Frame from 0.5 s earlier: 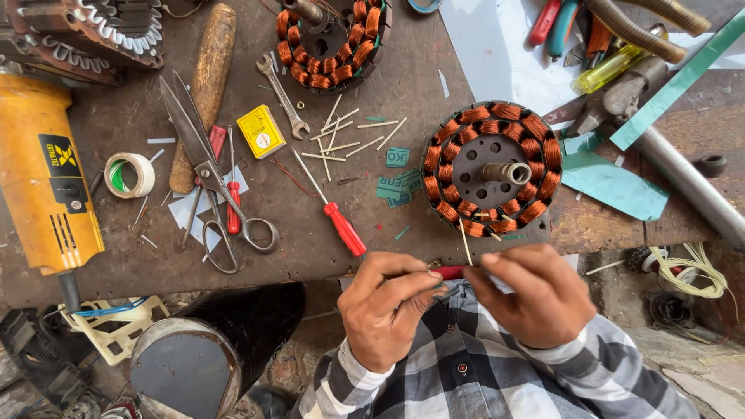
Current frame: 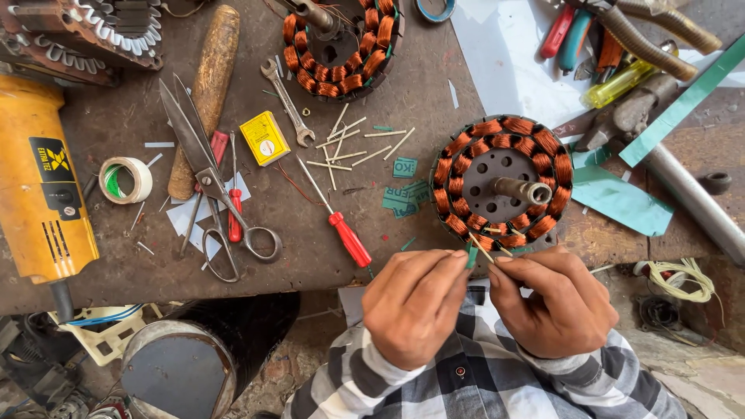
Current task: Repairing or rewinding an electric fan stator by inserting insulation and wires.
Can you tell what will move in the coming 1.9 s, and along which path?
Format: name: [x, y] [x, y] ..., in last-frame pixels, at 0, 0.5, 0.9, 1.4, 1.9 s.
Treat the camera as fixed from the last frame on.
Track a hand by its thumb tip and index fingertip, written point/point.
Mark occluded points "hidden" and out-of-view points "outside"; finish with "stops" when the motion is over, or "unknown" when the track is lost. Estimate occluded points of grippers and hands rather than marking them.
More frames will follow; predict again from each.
thin white insulation sleeve: [481, 249] [474, 267] [445, 253] [449, 247] [457, 254]
left hand: [467, 266]/[460, 250] [473, 252]/[467, 237] [463, 242]/[450, 234] [464, 233]/[453, 227] [463, 244]/[460, 225]
right hand: [492, 259]/[510, 254] [470, 278]/[489, 272] [472, 251]/[551, 189] [474, 244]/[507, 212] [478, 244]/[506, 214]

